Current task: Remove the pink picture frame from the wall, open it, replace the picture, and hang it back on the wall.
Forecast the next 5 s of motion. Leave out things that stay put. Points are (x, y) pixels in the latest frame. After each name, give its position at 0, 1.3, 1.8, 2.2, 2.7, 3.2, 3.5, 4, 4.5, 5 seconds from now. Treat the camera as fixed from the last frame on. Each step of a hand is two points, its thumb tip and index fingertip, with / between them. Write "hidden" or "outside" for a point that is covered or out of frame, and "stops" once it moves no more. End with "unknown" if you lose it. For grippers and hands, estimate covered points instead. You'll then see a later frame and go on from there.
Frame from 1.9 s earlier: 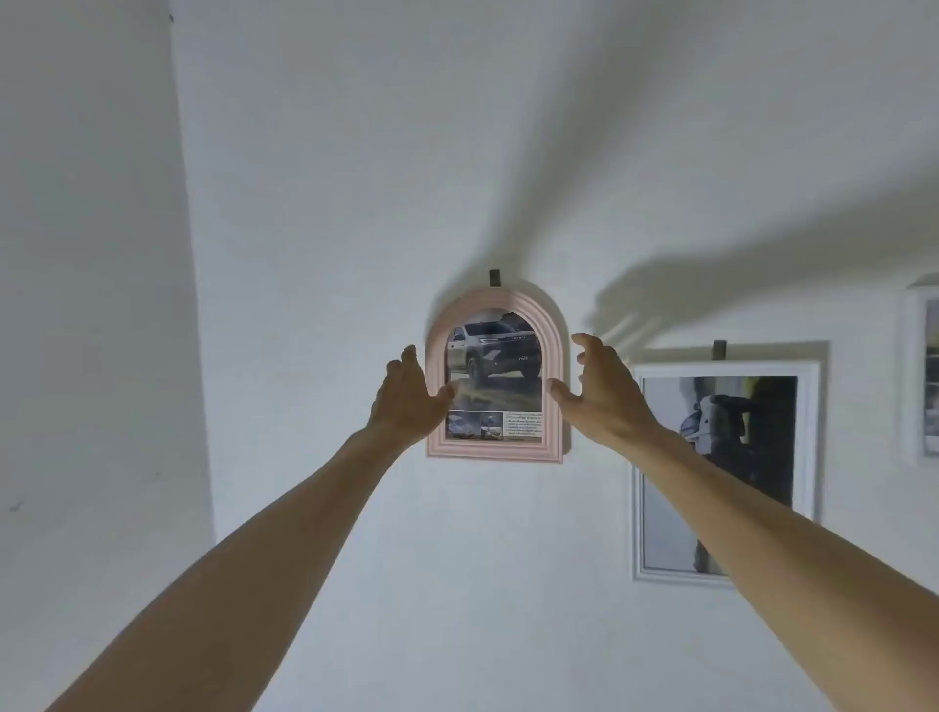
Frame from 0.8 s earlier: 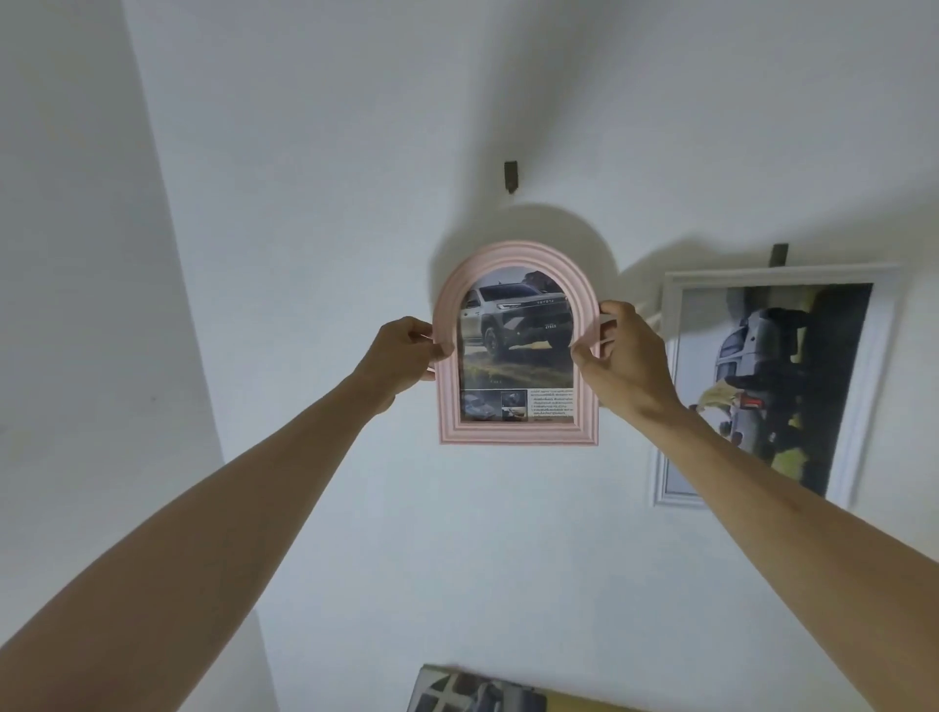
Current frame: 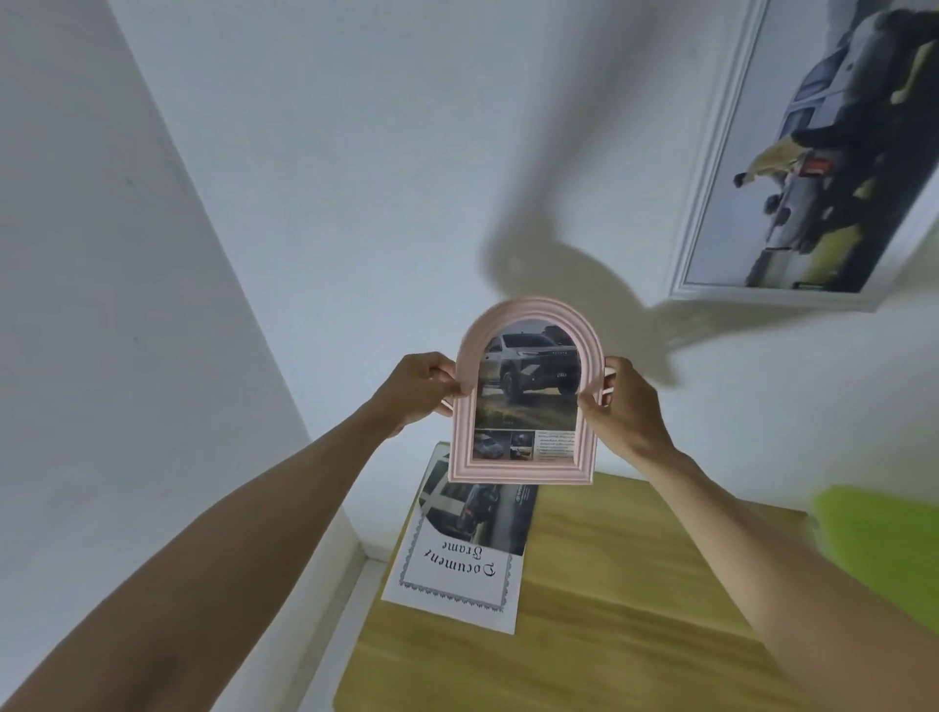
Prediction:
pink arched picture frame: (527, 393) (526, 469) (528, 483) (527, 507) (525, 521) (525, 501) (537, 513) (584, 537) (565, 549) (597, 564)
stained arched backing board: hidden (526, 469) (528, 483) (527, 507) (529, 523) (539, 502) (555, 513) (629, 548) (720, 594) (727, 597)
arched silver truck and dashboard picture: (527, 393) hidden hidden hidden hidden (469, 473) (482, 487) (542, 519) (566, 544) (596, 559)
left hand: (465, 393)/(462, 383) (486, 447)/(478, 405) (491, 463)/(494, 432) (488, 479)/(494, 447) (482, 494)/(487, 461) (477, 495)/(475, 463) (476, 515)/(482, 470) (528, 530)/(527, 486) (518, 550)/(516, 508) (546, 567)/(550, 524)
right hand: (583, 395)/(595, 368) (602, 428)/(588, 399) (573, 433)/(562, 385) (577, 420)/(575, 422) (584, 446)/(601, 461) (591, 502)/(586, 500) (612, 512)/(614, 511) (690, 574)/(694, 541) (801, 612)/(790, 570) (716, 622)/(726, 577)

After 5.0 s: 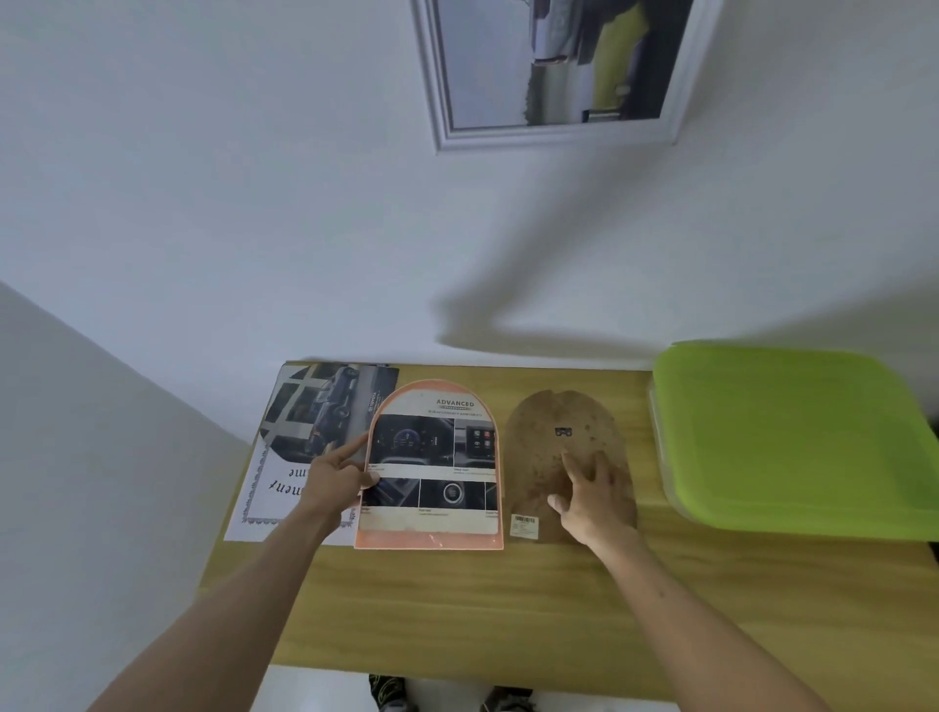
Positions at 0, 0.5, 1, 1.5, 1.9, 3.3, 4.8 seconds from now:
arched silver truck and dashboard picture: (431, 464) (430, 466) (432, 465) (424, 461) (431, 449) (761, 633) (698, 588)
left hand: (375, 484)/(380, 439) (372, 478)/(379, 443) (412, 495)/(386, 471) (409, 494)/(385, 469) (381, 449)/(387, 448) (674, 624)/(666, 597) (327, 474)/(312, 446)
right hand: (552, 495)/(568, 451) (492, 482)/(493, 457) (461, 481)/(490, 467) (442, 469)/(469, 448) (460, 467)/(476, 443) (810, 639)/(824, 609) (400, 480)/(408, 449)

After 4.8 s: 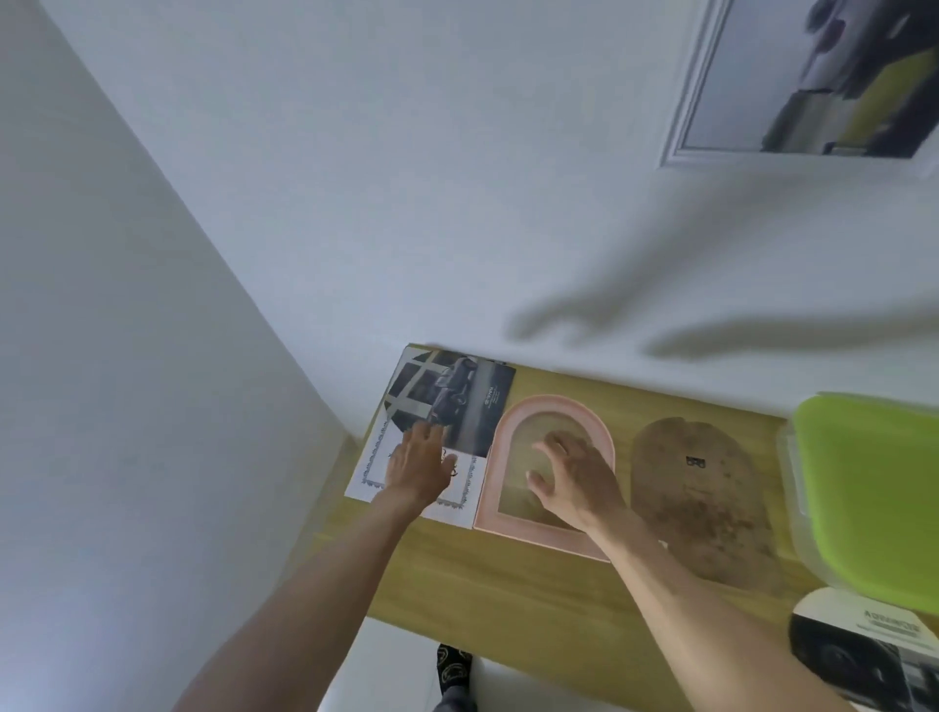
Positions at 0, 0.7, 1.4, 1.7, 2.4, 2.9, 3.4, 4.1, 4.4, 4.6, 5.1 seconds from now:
arched dark pickup truck picture: (448, 401) (443, 403) (414, 365) (478, 367) (555, 466) stops
left hand: (454, 453)/(441, 424) (419, 445)/(415, 419) (392, 361)/(377, 332) (425, 357)/(417, 341) (502, 452)/(510, 426) (506, 465)/(503, 440) (502, 467)/(507, 441) (507, 451)/(505, 428) (617, 451)/(613, 427) (683, 502)/(661, 469) (662, 484)/(643, 458)
right hand: (531, 471)/(537, 445) (441, 444)/(448, 412) (454, 389)/(435, 356) (521, 369)/(520, 338) (595, 479)/(603, 454) (594, 492)/(600, 465) (592, 496)/(602, 472) (600, 488)/(610, 464) (693, 493)/(716, 472) (725, 524)/(755, 503) (716, 512)/(765, 507)

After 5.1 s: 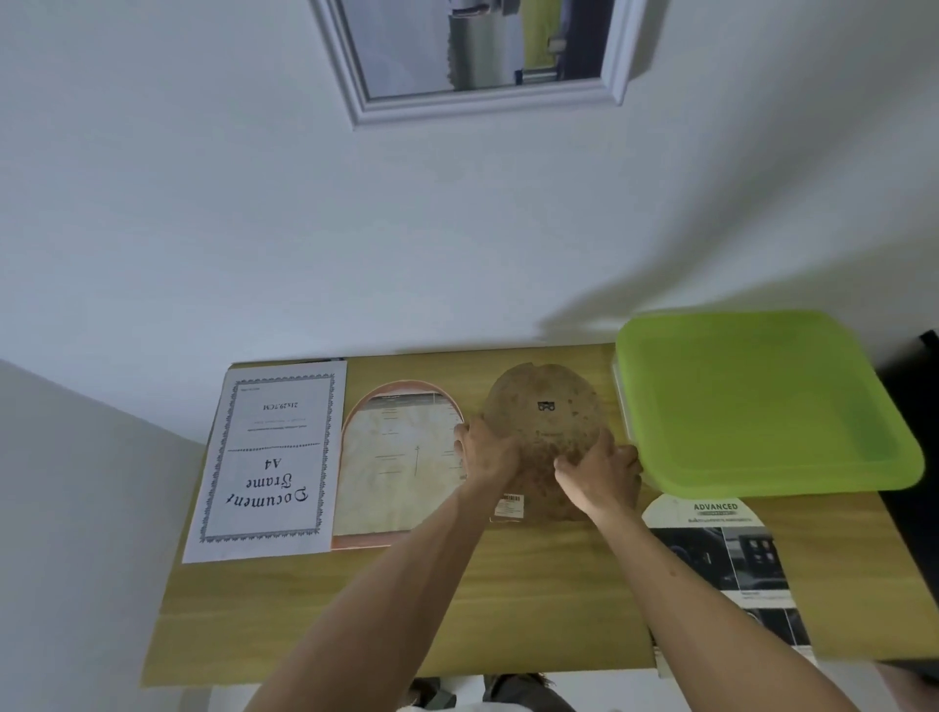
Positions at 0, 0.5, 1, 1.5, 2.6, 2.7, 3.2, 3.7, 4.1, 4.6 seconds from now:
pink arched picture frame: (401, 465) (401, 465) (401, 465) (401, 465) (401, 465) (401, 465) (400, 473) (388, 443) (311, 417) (228, 395)
stained arched backing board: (549, 442) (430, 426) (399, 463) (404, 470) (404, 470) (404, 470) (401, 473) (389, 443) (316, 423) hidden
arched dark pickup truck picture: (399, 464) (399, 464) hidden hidden hidden hidden hidden hidden hidden (243, 378)
left hand: (504, 450)/(489, 425) (378, 446)/(385, 400) (334, 492)/(347, 457) (336, 497)/(349, 467) (352, 497)/(381, 399) (353, 497)/(381, 400) (346, 479)/(345, 465) (333, 457)/(325, 438) (267, 428)/(287, 421) (152, 391)/(73, 274)
right hand: (559, 460)/(605, 439) (473, 459)/(489, 427) (442, 486)/(467, 444) (442, 495)/(464, 460) (443, 494)/(413, 399) (442, 493)/(412, 398) (439, 483)/(464, 444) (450, 445)/(452, 430) (287, 339)/(326, 313) (369, 248)/(340, 187)

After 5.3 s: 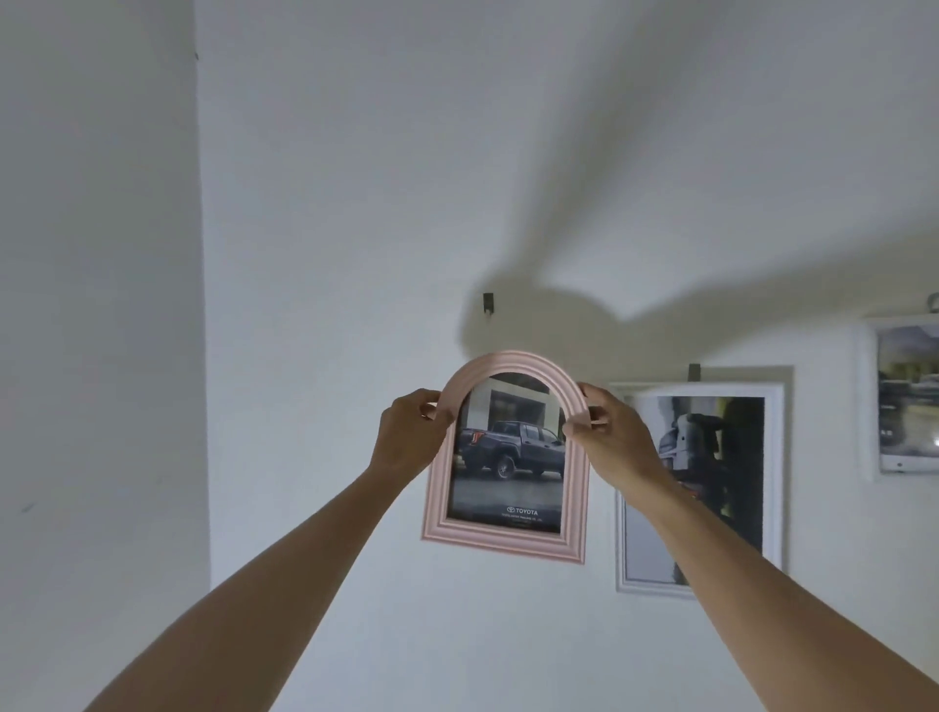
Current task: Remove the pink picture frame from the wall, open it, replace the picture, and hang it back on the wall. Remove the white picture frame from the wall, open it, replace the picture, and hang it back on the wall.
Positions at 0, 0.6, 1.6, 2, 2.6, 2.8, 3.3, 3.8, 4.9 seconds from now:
pink arched picture frame: (509, 457) (486, 396) stops
arched dark pickup truck picture: (509, 454) (486, 394) stops
white rectangular picture frame: (698, 487) (698, 487) (698, 487) (698, 487) (698, 487) (691, 485) (685, 485) (662, 567) outside
left hand: (452, 406)/(446, 399) (438, 354)/(437, 353) (442, 364)/(432, 366) (467, 364)/(439, 340) (633, 439)/(601, 408) (634, 453)/(601, 438) (622, 456)/(610, 439) (609, 533)/(599, 522) outside/(484, 704)
right hand: (568, 423)/(570, 388) (541, 362)/(538, 336) (537, 374)/(545, 342) (556, 364)/(570, 338) (761, 431)/(797, 404) (762, 476)/(781, 452) (764, 476)/(773, 454) (734, 555)/(746, 530) outside

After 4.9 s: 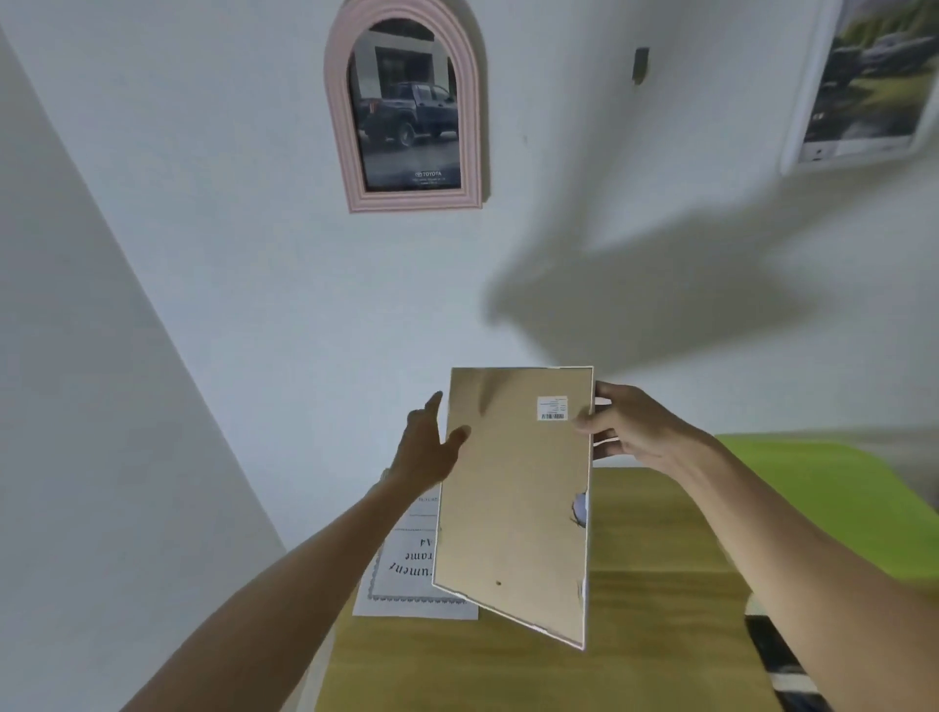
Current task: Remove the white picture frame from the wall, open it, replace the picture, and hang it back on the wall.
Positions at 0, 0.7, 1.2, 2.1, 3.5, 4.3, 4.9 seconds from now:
white rectangular picture frame: (516, 496) (542, 548) (544, 599) (489, 609) stops
rectangular brown backing board: (516, 496) (544, 528) (552, 553) (552, 556) (561, 550) (659, 542) (668, 544)
left hand: (467, 427)/(438, 394) (488, 490)/(478, 474) (499, 542)/(502, 535) (530, 631)/(500, 539) (510, 554)/(511, 531) (618, 554)/(615, 551) (628, 578)/(630, 573)
right hand: (578, 429)/(560, 406) (607, 501)/(591, 467) (603, 524)/(597, 505) (598, 560)/(601, 568) (604, 562)/(611, 555) (696, 558)/(711, 543) (703, 565)/(717, 549)

